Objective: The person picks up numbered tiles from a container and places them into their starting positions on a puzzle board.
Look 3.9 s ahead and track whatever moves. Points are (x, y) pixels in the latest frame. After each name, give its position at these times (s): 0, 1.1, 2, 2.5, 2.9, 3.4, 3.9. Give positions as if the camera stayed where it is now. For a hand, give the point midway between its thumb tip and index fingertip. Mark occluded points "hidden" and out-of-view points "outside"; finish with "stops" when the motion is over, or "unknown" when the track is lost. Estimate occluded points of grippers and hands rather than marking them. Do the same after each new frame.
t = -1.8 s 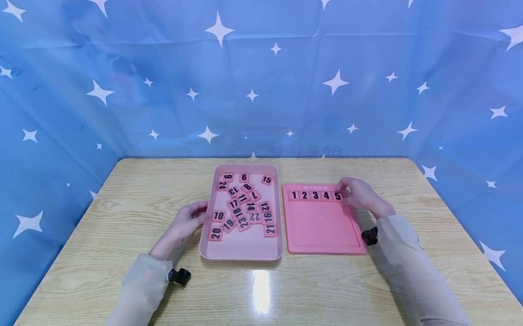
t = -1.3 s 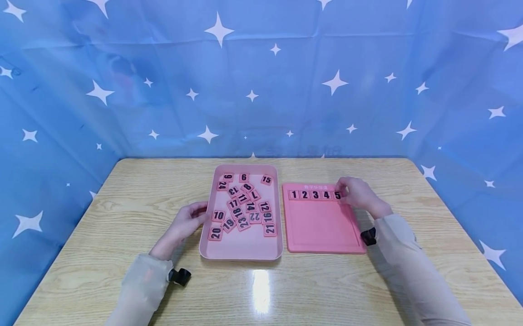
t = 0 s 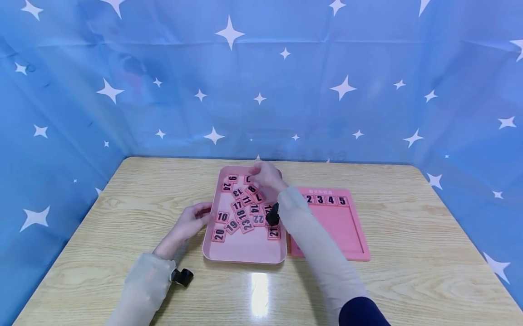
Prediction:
pink number 6 tile: (248, 179) (248, 180) (275, 174) (298, 201) (300, 207) stops
right hand: (255, 176) (257, 185) (282, 179) (305, 203) (307, 210) stops

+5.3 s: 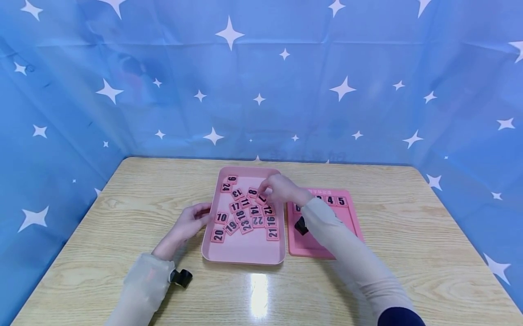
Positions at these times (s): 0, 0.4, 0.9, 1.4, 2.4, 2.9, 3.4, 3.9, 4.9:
pink number 7 tile: (262, 198) (263, 198) (257, 200) (253, 200) (305, 201) (316, 216) (315, 217) (313, 212) (309, 207)
right hand: (268, 196) (266, 199) (262, 202) (260, 202) (313, 204) (327, 219) (322, 217) (324, 218) (322, 211)

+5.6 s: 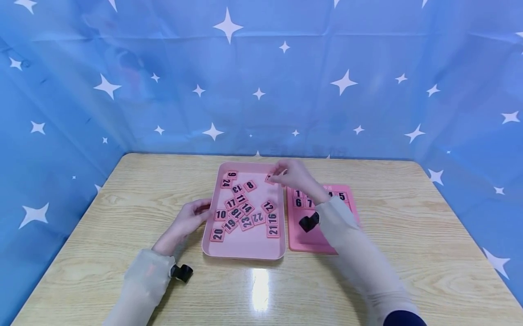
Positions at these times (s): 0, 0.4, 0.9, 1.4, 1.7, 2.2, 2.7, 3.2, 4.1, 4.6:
pink number 8 tile: (250, 186) (250, 186) (250, 186) (250, 185) (250, 182) (261, 173) (302, 185) (322, 202) stops
right hand: (276, 178) (259, 177) (255, 183) (256, 186) (256, 184) (266, 174) (307, 186) (329, 203) (332, 207) (333, 210)

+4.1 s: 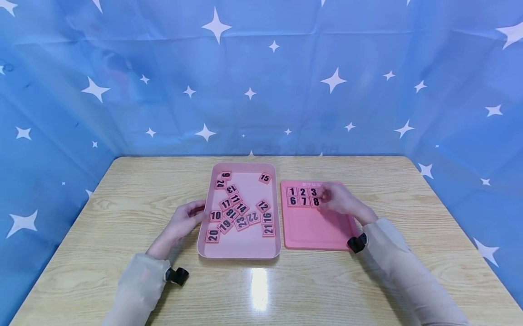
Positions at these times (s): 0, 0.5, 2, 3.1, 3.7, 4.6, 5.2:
pink number 9 tile: (226, 175) (226, 175) (226, 175) (223, 177) (224, 179) (241, 173) (296, 187)
right hand: (326, 204) (327, 206) (234, 174) (231, 181) (234, 183) (249, 175) (305, 189)

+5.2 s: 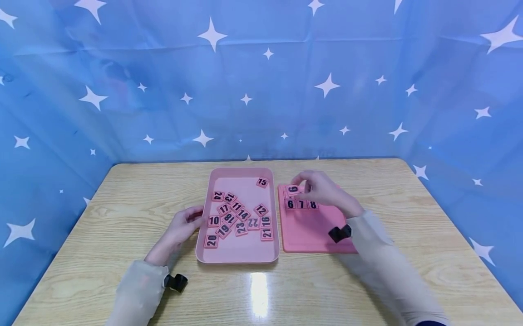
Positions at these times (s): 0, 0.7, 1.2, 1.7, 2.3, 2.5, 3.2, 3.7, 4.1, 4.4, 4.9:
pink number 9 tile: (293, 189) (327, 216) (330, 220) (327, 214) (323, 204) stops
right hand: (301, 192) (338, 217) (338, 219) (337, 218) (335, 208) (335, 209) (282, 190) (226, 204) (219, 216) (217, 221) (222, 221)

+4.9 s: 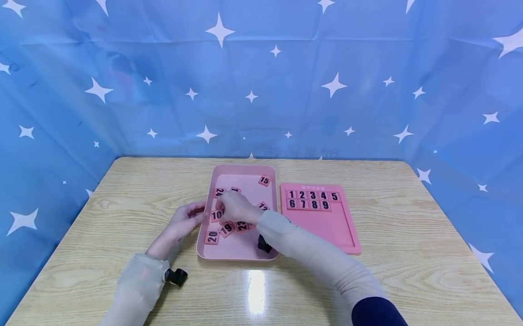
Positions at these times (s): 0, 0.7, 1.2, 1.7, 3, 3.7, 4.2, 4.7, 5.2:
pink number 10 tile: (217, 215) (255, 189) (325, 193) (339, 205) stops
right hand: (224, 218) (263, 192) (333, 196) (347, 207) (308, 183) (250, 193) (246, 189) (248, 197) (249, 201)

